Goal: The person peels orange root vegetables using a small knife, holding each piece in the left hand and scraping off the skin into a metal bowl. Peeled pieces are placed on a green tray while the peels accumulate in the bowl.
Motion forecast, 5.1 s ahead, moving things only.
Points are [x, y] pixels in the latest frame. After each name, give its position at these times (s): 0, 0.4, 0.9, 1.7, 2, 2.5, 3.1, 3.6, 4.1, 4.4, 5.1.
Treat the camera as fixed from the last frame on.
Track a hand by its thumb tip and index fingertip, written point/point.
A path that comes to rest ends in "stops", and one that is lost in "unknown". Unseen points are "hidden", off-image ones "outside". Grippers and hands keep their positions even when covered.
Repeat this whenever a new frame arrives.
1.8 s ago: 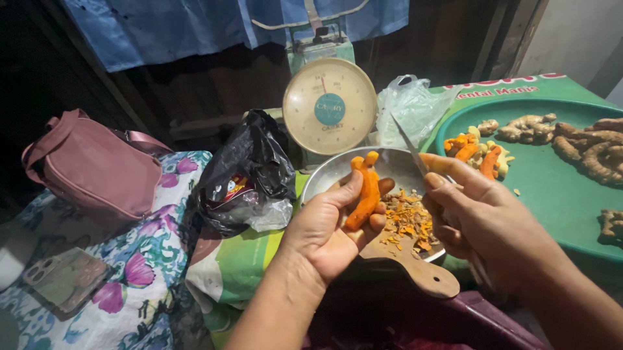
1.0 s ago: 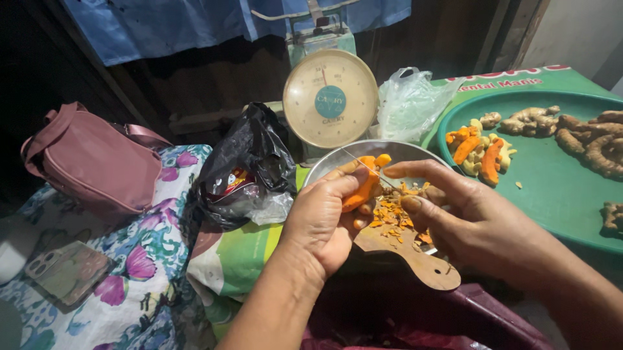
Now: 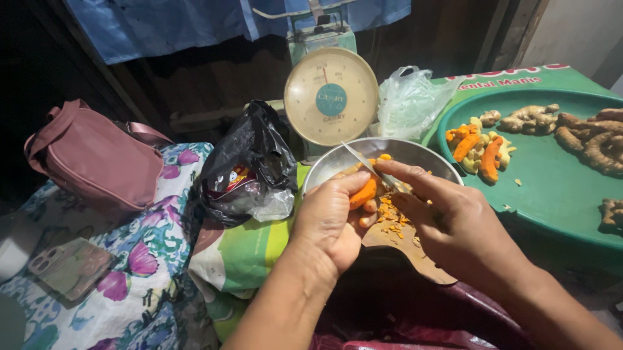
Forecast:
small knife: [394, 185] [426, 181] [403, 187] [426, 182] [424, 190] [435, 195] [395, 198] [399, 186] [447, 198] stops
long peeled turmeric root: [366, 188] [368, 188] [369, 192] [376, 191] [372, 193] [362, 173] [358, 175] [370, 180] [369, 176] [376, 174] [357, 187]
left hand: [363, 174]/[367, 172] [360, 165]/[380, 171] [364, 175]/[372, 174] [366, 178]/[380, 166] [369, 186]/[382, 168] [347, 153]/[356, 157] [340, 160]/[347, 169] [352, 167]/[356, 177] [368, 180]/[352, 157] [363, 175]/[351, 155] [365, 191]/[342, 164]
right hand: [402, 208]/[377, 157] [426, 178]/[410, 159] [407, 195]/[393, 177] [430, 176]/[404, 158] [432, 183]/[399, 167] [440, 177]/[413, 170] [398, 212]/[382, 181] [398, 199]/[391, 174] [440, 170]/[420, 180] [420, 190]/[409, 179] [418, 204]/[420, 203]

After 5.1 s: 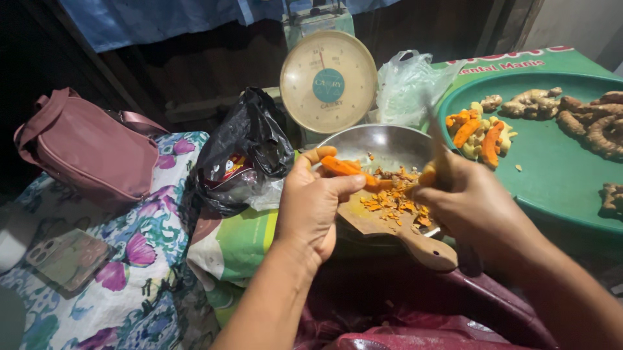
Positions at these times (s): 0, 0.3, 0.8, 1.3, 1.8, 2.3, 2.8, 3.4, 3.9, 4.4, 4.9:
small knife: [446, 180] [416, 180] [427, 173] [534, 142] [515, 138] [434, 190] [414, 215] [435, 180] [427, 186] [465, 176] outside
wooden cutting board: [387, 216] [387, 216] [387, 216] [373, 196] [371, 191] [383, 205] [371, 208] [339, 203] [346, 206] [353, 206] [376, 207]
long peeled turmeric root: [350, 172] [349, 180] [391, 168] [510, 112] [490, 128] stops
left hand: [361, 177]/[337, 149] [363, 190]/[342, 156] [387, 179]/[369, 152] [413, 213]/[396, 191] [397, 204]/[402, 195] [346, 198]/[311, 170] [337, 192]/[331, 182] [313, 178]/[301, 155] [319, 178]/[315, 165] [388, 177]/[379, 156] [507, 203]/[502, 177]
right hand: [414, 190]/[417, 190] [404, 198]/[391, 185] [402, 195]/[389, 180] [502, 121]/[497, 131] [513, 106]/[508, 111] [437, 207]/[417, 184] [424, 229]/[403, 211] [445, 191]/[427, 179] [425, 198]/[419, 173] [444, 191]/[452, 183] [580, 183]/outside

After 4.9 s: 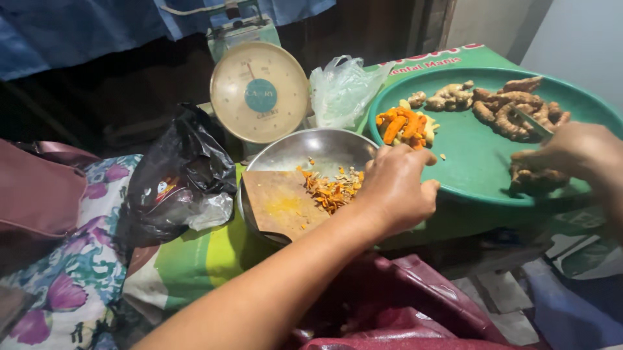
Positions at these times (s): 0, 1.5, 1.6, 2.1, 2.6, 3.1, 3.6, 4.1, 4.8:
small knife: [545, 133] [477, 155] [482, 155] [440, 110] [351, 201] [385, 166] [353, 197] [348, 158] [366, 167]
wooden cutting board: [290, 204] [290, 204] [290, 204] [290, 204] [299, 206] [323, 151] [317, 198] [308, 213] [308, 213]
small knobby turmeric piece: [533, 175] [477, 171] [479, 171] [408, 134] [249, 171] [260, 140] [275, 158] [307, 170] [314, 175]
left hand: [435, 186]/[430, 162] [419, 193]/[410, 178] [411, 189]/[404, 174] [383, 152]/[391, 156] [265, 168]/[266, 172] [276, 128]/[285, 130] [299, 159]/[293, 146] [318, 158]/[318, 156] [312, 159]/[313, 156]
right hand: [511, 161]/[552, 167] [484, 180]/[489, 174] [487, 181]/[488, 173] [420, 152]/[423, 144] [332, 221]/[350, 200] [358, 183]/[355, 171] [344, 220]/[350, 206] [320, 149]/[322, 153] [354, 157]/[343, 165]

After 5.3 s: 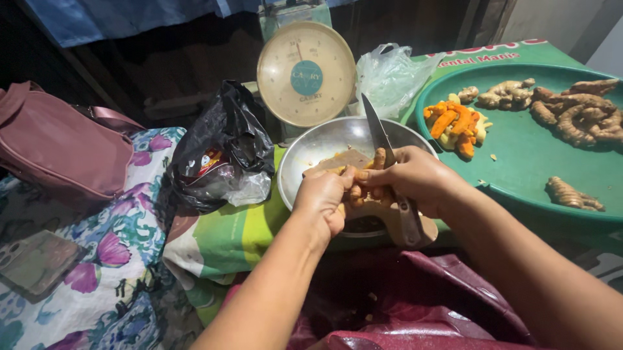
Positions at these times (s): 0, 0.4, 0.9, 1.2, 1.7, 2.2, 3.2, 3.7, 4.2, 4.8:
small knife: [392, 170] [405, 169] [384, 159] [415, 143] [390, 156] [363, 171] [358, 171] [370, 171] [367, 158] [365, 157]
small knobby turmeric piece: [354, 183] [383, 167] [354, 171] [364, 167] [332, 173] [335, 167] [340, 166] [351, 162] [350, 150] [348, 146]
left hand: [356, 167]/[364, 170] [352, 181]/[352, 172] [346, 159]/[373, 151] [354, 153]/[361, 155] [330, 158]/[335, 152] [336, 160]/[334, 155] [334, 160]/[338, 156] [345, 160]/[345, 157] [343, 149]/[344, 144] [345, 139]/[347, 142]
right hand: [363, 178]/[367, 185] [382, 181]/[379, 178] [363, 187]/[358, 176] [387, 155]/[374, 146] [406, 151]/[407, 153] [362, 171]/[351, 157] [357, 178]/[341, 164] [371, 161]/[365, 169] [370, 163]/[362, 164] [370, 167]/[351, 152]

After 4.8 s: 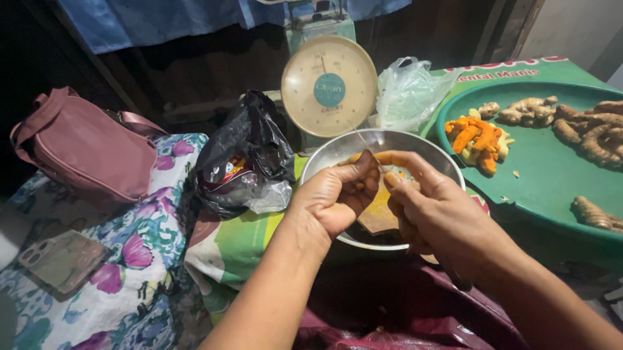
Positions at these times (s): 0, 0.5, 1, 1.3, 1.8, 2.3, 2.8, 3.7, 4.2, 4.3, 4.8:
small knife: [386, 173] [390, 180] [390, 180] [391, 179] [414, 203] [387, 184] [391, 181] [416, 194] [388, 184] [388, 184] [390, 179]
small knobby turmeric piece: [367, 160] [366, 161] [368, 164] [369, 164] [376, 173] [362, 167] [370, 166] [376, 174] [364, 169] stops
left hand: [364, 154]/[367, 156] [363, 156]/[367, 154] [364, 160]/[369, 158] [370, 160]/[375, 158] [366, 171]/[373, 163] [360, 164]/[363, 160] [364, 167]/[369, 161] [368, 173]/[374, 164] [361, 165]/[365, 163] stops
right hand: [392, 184]/[373, 168] [390, 182]/[377, 169] [388, 181]/[372, 168] [392, 181]/[376, 171] [402, 167]/[381, 173] [385, 186]/[366, 166] [387, 189]/[375, 170] [413, 163]/[396, 168] [386, 182]/[374, 170] [386, 181]/[373, 170] [391, 179]/[375, 168]

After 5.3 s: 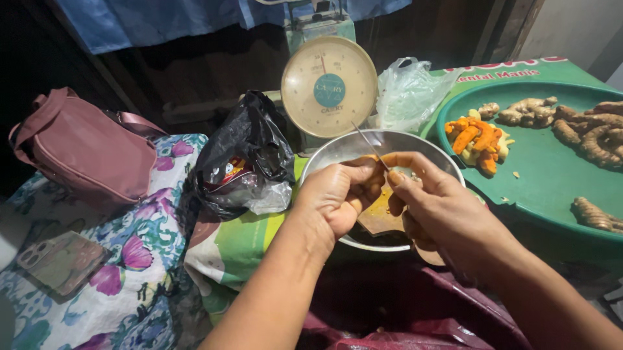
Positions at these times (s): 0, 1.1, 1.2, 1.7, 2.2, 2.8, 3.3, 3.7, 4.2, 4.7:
small knife: [393, 176] [391, 177] [391, 176] [401, 180] [392, 179] [391, 178] [427, 191] [425, 184] [474, 179] [485, 159]
small knobby turmeric piece: [375, 166] [372, 167] [373, 167] [379, 170] [370, 163] [374, 164] [376, 172] [383, 184] [449, 170] [460, 151]
left hand: [371, 165]/[373, 159] [366, 169]/[371, 161] [366, 169]/[371, 163] [372, 171]/[374, 167] [361, 167]/[366, 159] [368, 165]/[373, 160] [368, 170]/[375, 165] [378, 177]/[381, 180] [380, 198]/[385, 187] [395, 165]/[399, 165]
right hand: [396, 176]/[383, 171] [388, 179]/[377, 168] [391, 177]/[376, 166] [398, 173]/[383, 170] [392, 184]/[378, 170] [388, 178]/[382, 171] [420, 165]/[406, 171] [390, 194]/[391, 176] [444, 174]/[449, 181] [461, 158]/[469, 162]

